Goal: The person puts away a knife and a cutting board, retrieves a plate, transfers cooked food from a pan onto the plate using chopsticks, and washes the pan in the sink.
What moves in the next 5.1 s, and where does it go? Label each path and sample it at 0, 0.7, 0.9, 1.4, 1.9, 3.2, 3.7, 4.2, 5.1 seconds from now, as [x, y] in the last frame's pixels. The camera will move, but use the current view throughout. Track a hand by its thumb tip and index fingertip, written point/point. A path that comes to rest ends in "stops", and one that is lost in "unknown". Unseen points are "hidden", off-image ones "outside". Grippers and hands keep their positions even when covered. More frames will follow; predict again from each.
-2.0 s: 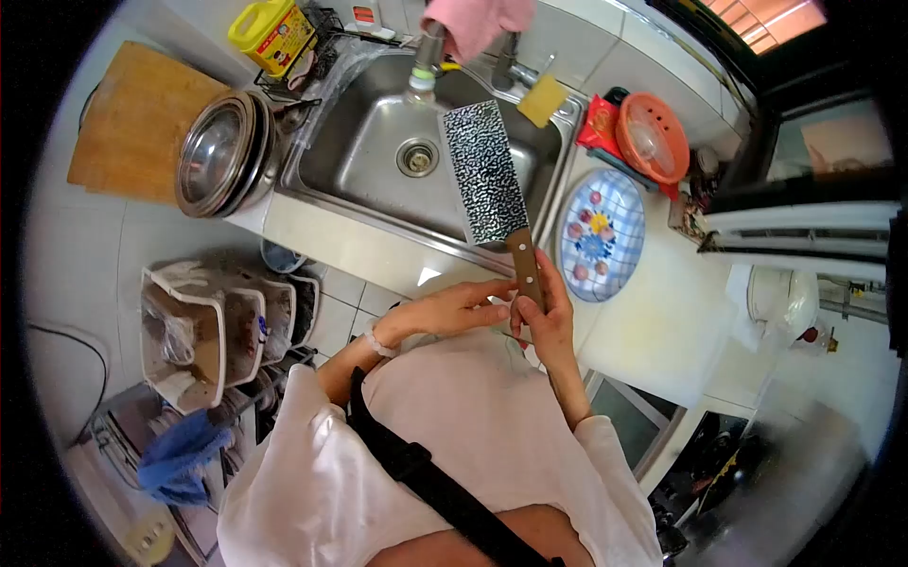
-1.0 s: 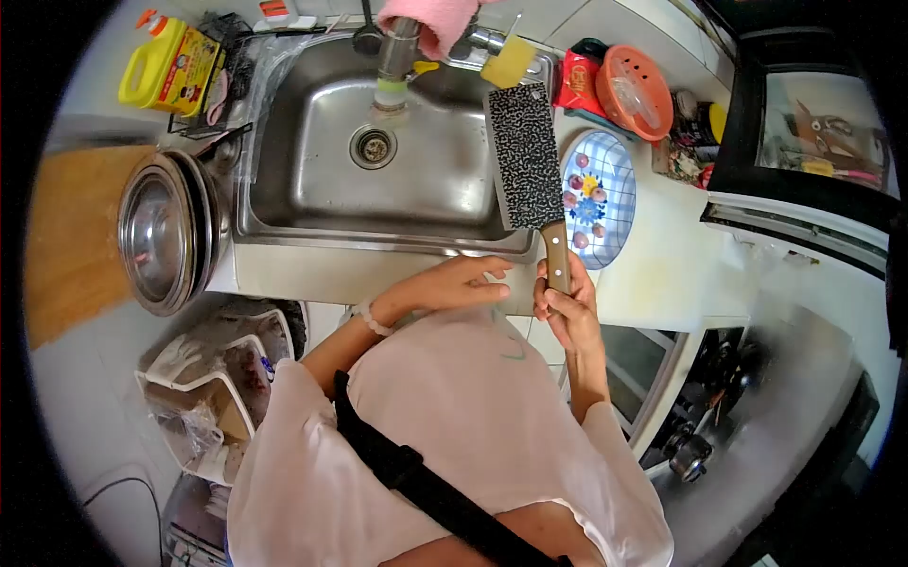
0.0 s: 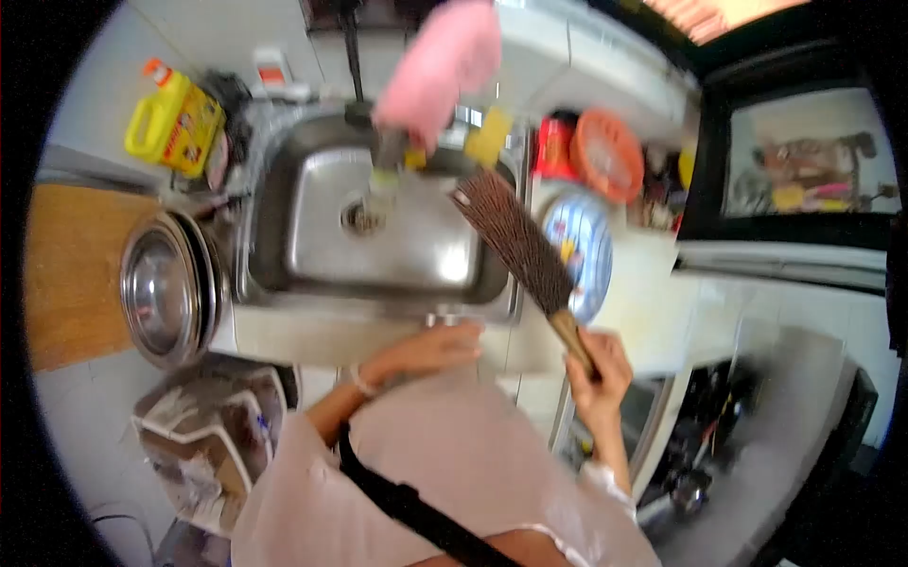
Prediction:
white plastic cutting board: [660, 312] [660, 312] [660, 312] [660, 312] [660, 312] [660, 312] [660, 312] [660, 312] [669, 362]
left hand: [474, 356]/[480, 335] [458, 344]/[461, 321] [450, 337]/[452, 313] [438, 325]/[441, 301] [430, 307]/[434, 288] unknown

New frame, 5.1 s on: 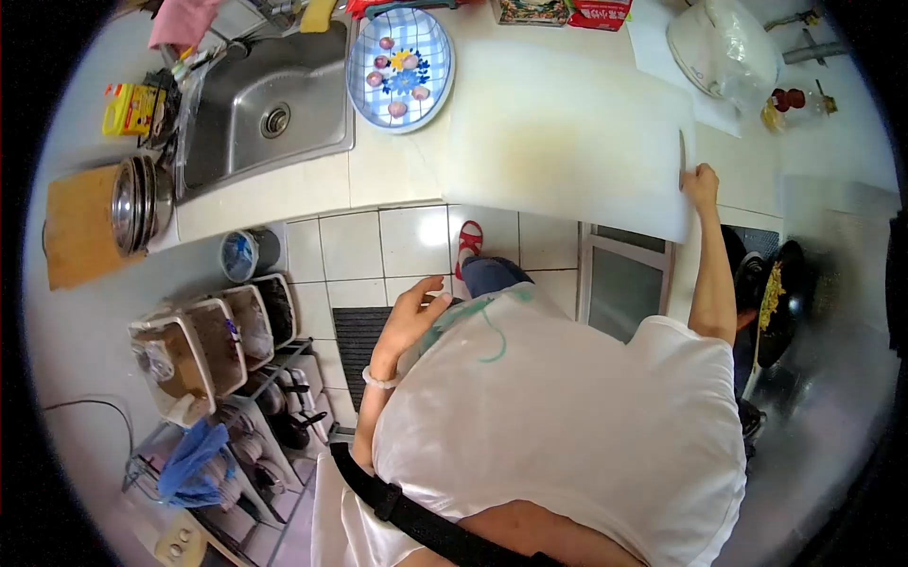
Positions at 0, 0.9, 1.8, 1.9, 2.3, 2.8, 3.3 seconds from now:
white plastic cutting board: [567, 142] [584, 191] [600, 320] [601, 340] [506, 429] [305, 386] [255, 373]
left hand: [448, 297]/[443, 280] [558, 351]/[556, 334] [574, 395]/[583, 359] [569, 412]/[581, 375] [499, 484]/[522, 449] [310, 495]/[289, 487] [282, 433]/[267, 426]
right hand: [686, 174]/[694, 175] [680, 243]/[683, 245] [696, 332]/[687, 313] [701, 353]/[694, 338] [604, 525]/[604, 511] [268, 541]/[263, 513] [184, 517]/[161, 488]

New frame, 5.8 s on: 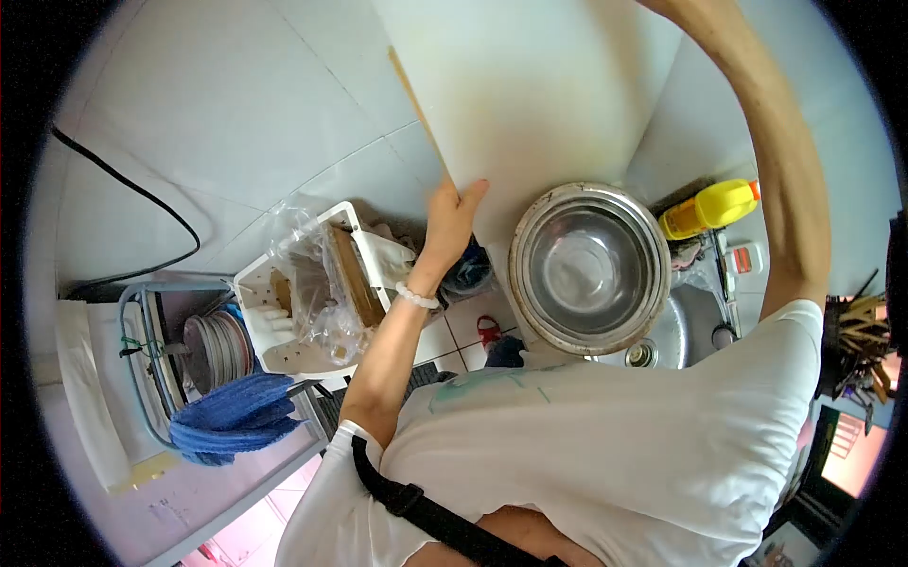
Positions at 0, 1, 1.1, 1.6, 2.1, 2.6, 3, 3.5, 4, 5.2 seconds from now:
white plastic cutting board: [525, 92] [547, 76] [538, 83] [547, 81] stops
white plate with pink flowers: hidden hidden hidden hidden [200, 401] [200, 401] [200, 401] [201, 385] [207, 365] [225, 494]
left hand: [484, 184]/[480, 175] [442, 281]/[432, 269] [416, 315]/[414, 303] [347, 510]/[337, 495] [320, 561]/[322, 553] [282, 534]/[285, 526] [272, 523]/[275, 516] [277, 536]/[281, 531] [278, 538]/[281, 533] [277, 546]/[280, 541]
right hand: outside outside outside [324, 513]/[320, 499] [325, 495]/[334, 489] [224, 455]/[231, 456] [209, 394]/[216, 402] [206, 372]/[217, 381] [211, 352]/[218, 358] [236, 490]/[237, 490]

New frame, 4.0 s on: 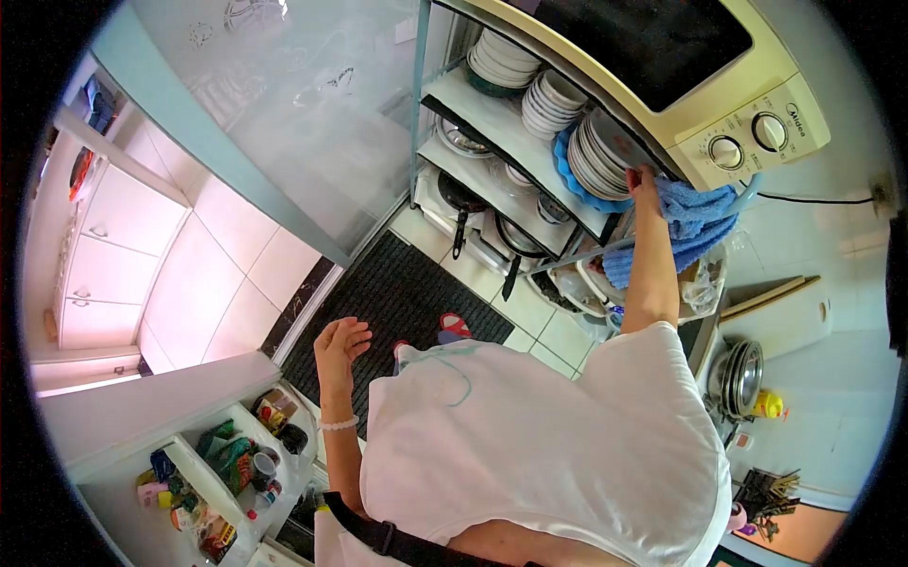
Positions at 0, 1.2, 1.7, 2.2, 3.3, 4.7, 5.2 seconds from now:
white plate with pink flowers: [617, 146] [468, 193] [282, 381] [355, 453] outside outside outside
left hand: [344, 320]/[356, 319] [324, 329]/[335, 326] [268, 417]/[280, 412] [369, 488]/[373, 483] outside outside outside
right hand: [639, 158]/[635, 166] [519, 224]/[516, 226] [338, 350]/[344, 357] [381, 408]/[385, 408] outside outside outside

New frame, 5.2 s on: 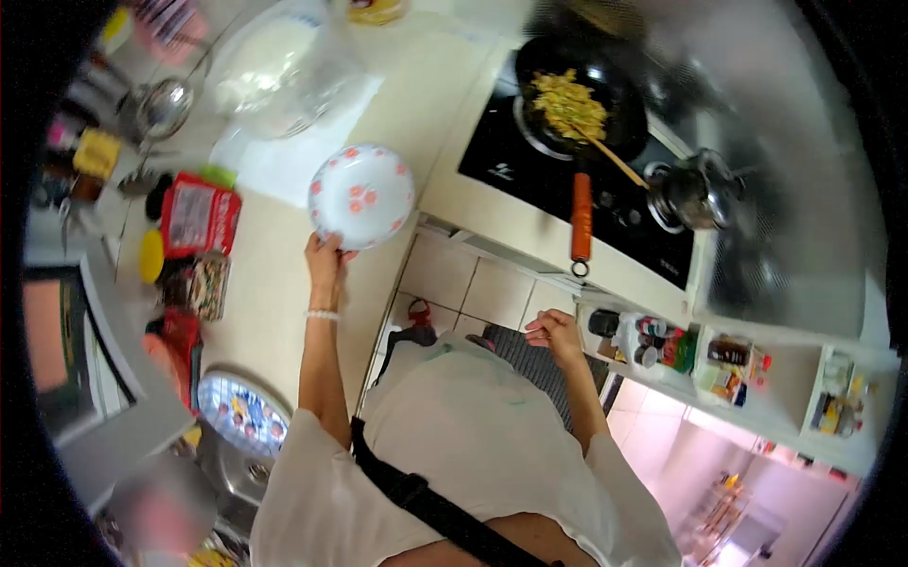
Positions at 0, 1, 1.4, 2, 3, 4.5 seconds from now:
black wok with orange handle: [579, 96] [579, 96] [579, 96] [575, 102] [574, 103] [498, 104]
pair of wooden chopsticks: [613, 157] [613, 157] [613, 157] [613, 122] [635, 151] [549, 141]
left hand: [337, 232]/[336, 226] [337, 230]/[338, 232] [384, 249]/[391, 262] [590, 197]/[589, 207] [599, 203]/[595, 204] [571, 280]/[545, 268]
right hand: [540, 312]/[534, 322] [586, 278]/[585, 273] [637, 196]/[648, 170] [633, 119]/[631, 116] [670, 153]/[662, 150] [596, 168]/[597, 147]

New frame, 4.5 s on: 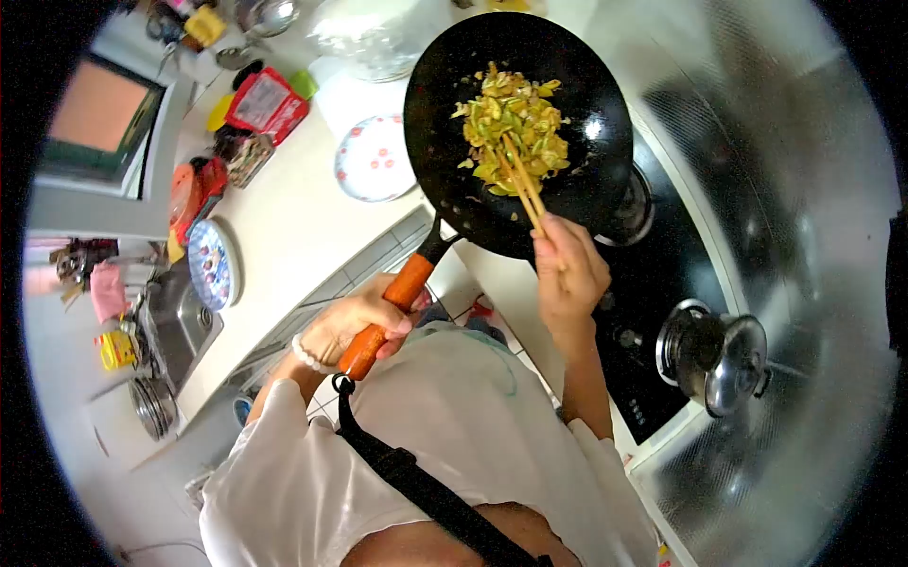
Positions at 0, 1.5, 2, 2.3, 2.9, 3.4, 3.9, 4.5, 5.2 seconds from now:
black wok with orange handle: [516, 135] [255, 173] [266, 162] [269, 158] [270, 154] [262, 159] [259, 165] stops
pair of wooden chopsticks: [526, 191] [321, 199] [341, 198] [353, 188] [389, 169] [343, 172] [275, 159] [248, 161] [237, 146]
left hand: [410, 329]/[414, 305] [272, 335]/[275, 326] [279, 326]/[282, 315] [282, 323]/[285, 313] [282, 321]/[285, 310] [279, 330]/[281, 319] [277, 337]/[278, 327] [271, 336]/[275, 324] [265, 336]/[269, 325]
right hand: [532, 240]/[544, 216] [324, 221]/[323, 203] [353, 222]/[353, 204] [363, 214]/[365, 196] [394, 187]/[397, 177] [344, 179]/[348, 170] [270, 173]/[276, 163] [239, 182]/[243, 169] [229, 166]/[235, 153]

